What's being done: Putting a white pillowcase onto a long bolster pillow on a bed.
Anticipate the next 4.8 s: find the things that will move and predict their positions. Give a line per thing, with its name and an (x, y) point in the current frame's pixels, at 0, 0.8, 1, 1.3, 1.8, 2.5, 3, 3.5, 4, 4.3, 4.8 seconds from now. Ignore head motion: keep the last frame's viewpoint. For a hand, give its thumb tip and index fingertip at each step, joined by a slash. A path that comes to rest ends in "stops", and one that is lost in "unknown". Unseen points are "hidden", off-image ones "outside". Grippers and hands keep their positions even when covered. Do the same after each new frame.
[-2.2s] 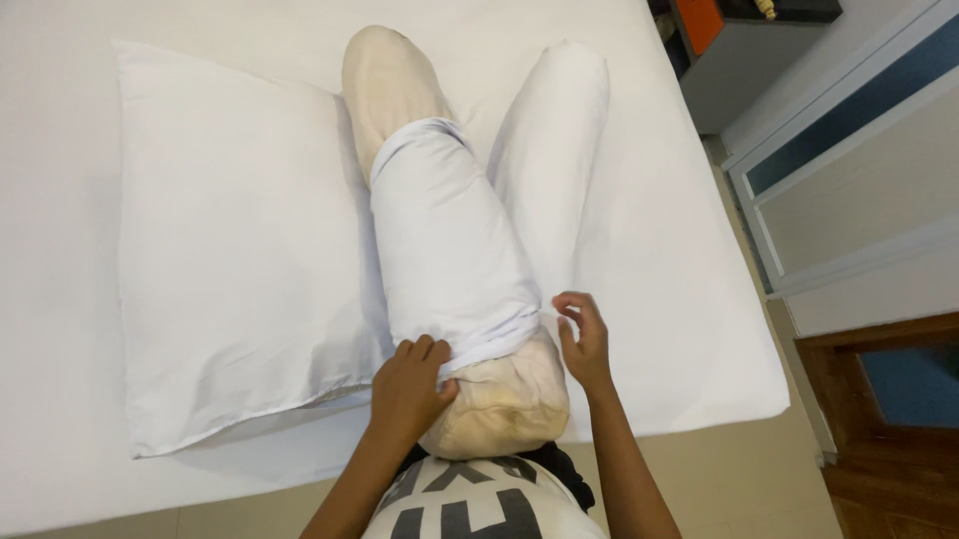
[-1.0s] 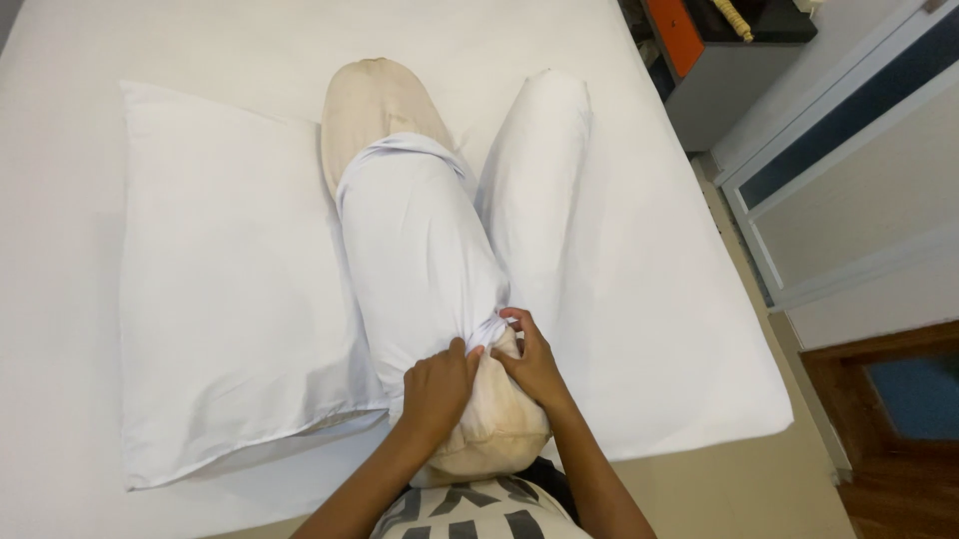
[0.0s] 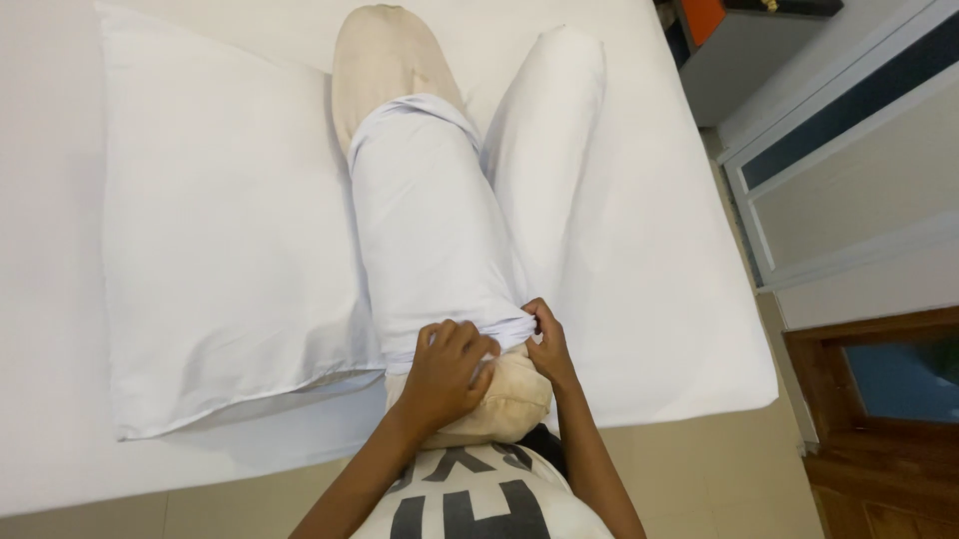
long beige bolster pillow: (432, 222) (437, 237) (443, 232) (435, 234) (460, 240) (466, 216) (465, 219) (461, 204) (454, 198) (475, 202) (459, 209)
white bolster pillowcase: (435, 237) (442, 256) (446, 247) (440, 246) (463, 243) (462, 203) (466, 228) (462, 212) (457, 214) (478, 217) (461, 240)
left hand: (496, 379)/(494, 348) (424, 351)/(427, 338) (402, 379)/(400, 357) (417, 367)/(412, 357) (489, 340)/(487, 325) (505, 293)/(493, 262) (467, 314)/(444, 293) (457, 308)/(435, 307) (435, 302)/(424, 291) (435, 307)/(428, 299) (471, 387)/(449, 376)
right hand: (516, 328)/(519, 319) (547, 387)/(541, 381) (545, 389)/(545, 374) (451, 451)/(453, 378) (578, 316)/(584, 320) (556, 354)/(560, 336) (472, 427)/(506, 373) (460, 357)/(484, 342) (511, 317)/(549, 293) (505, 344)/(562, 298) (504, 368)/(510, 293)

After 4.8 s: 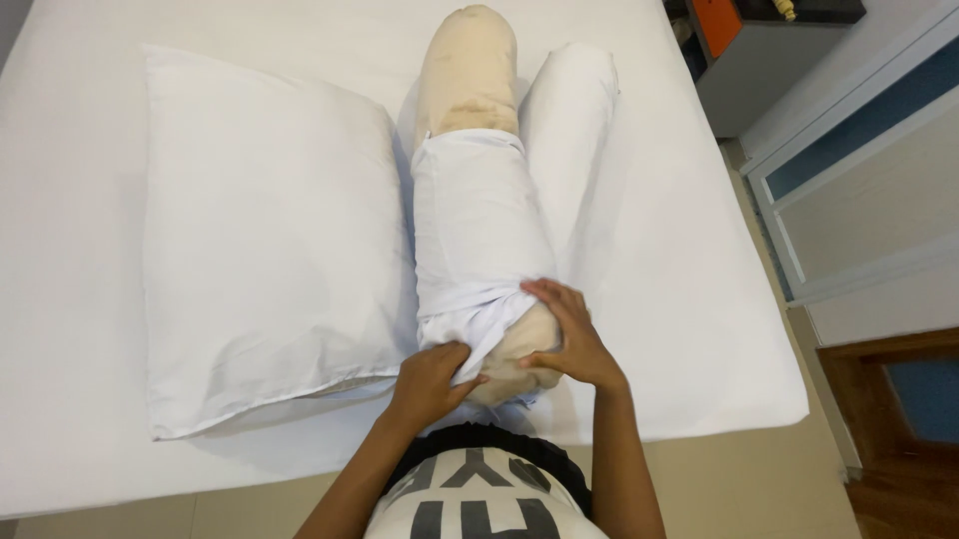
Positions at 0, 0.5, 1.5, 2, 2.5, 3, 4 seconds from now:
long beige bolster pillow: (477, 207) (455, 197) (496, 216) (559, 220) (508, 284) (446, 314) (450, 288)
white bolster pillowcase: (478, 237) (455, 226) (509, 265) (640, 273) (586, 370) (624, 313) (499, 204)
left hand: (487, 380)/(466, 369) (451, 348)/(414, 332) (458, 303)/(470, 301) (509, 326)/(505, 322) (477, 250)/(468, 202) (405, 338)/(354, 311) (389, 325)/(378, 295)
right hand: (520, 361)/(526, 288) (515, 341)/(520, 345) (516, 271)/(528, 225) (715, 455)/(704, 442) (595, 414)/(650, 351) (662, 335)/(703, 300) (419, 330)/(419, 326)

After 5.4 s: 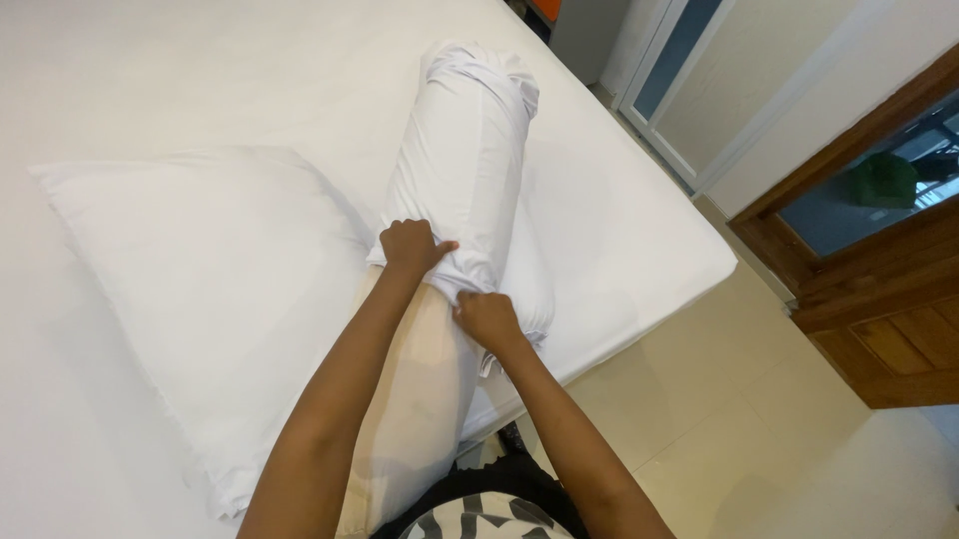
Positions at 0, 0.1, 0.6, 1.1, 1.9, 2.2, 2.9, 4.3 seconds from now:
long beige bolster pillow: (442, 277) (431, 273) (441, 275) (423, 280) (447, 246) (459, 245) (437, 235) (408, 234)
white bolster pillowcase: (462, 172) (452, 179) (461, 192) (441, 203) (477, 157) (463, 156) (434, 144) (380, 160)
left hand: (448, 243)/(422, 243) (440, 232)/(423, 237) (433, 329)/(423, 297) (349, 302)/(347, 297) (380, 300)/(376, 287) (398, 273)/(393, 281) (453, 274)/(448, 260) (369, 299)/(375, 291)
right hand: (456, 312)/(466, 310) (446, 355)/(450, 346) (458, 360)/(467, 363) (429, 344)/(448, 348) (479, 149)/(491, 186) (480, 149)/(479, 153) (468, 267)/(469, 270) (409, 327)/(411, 307)

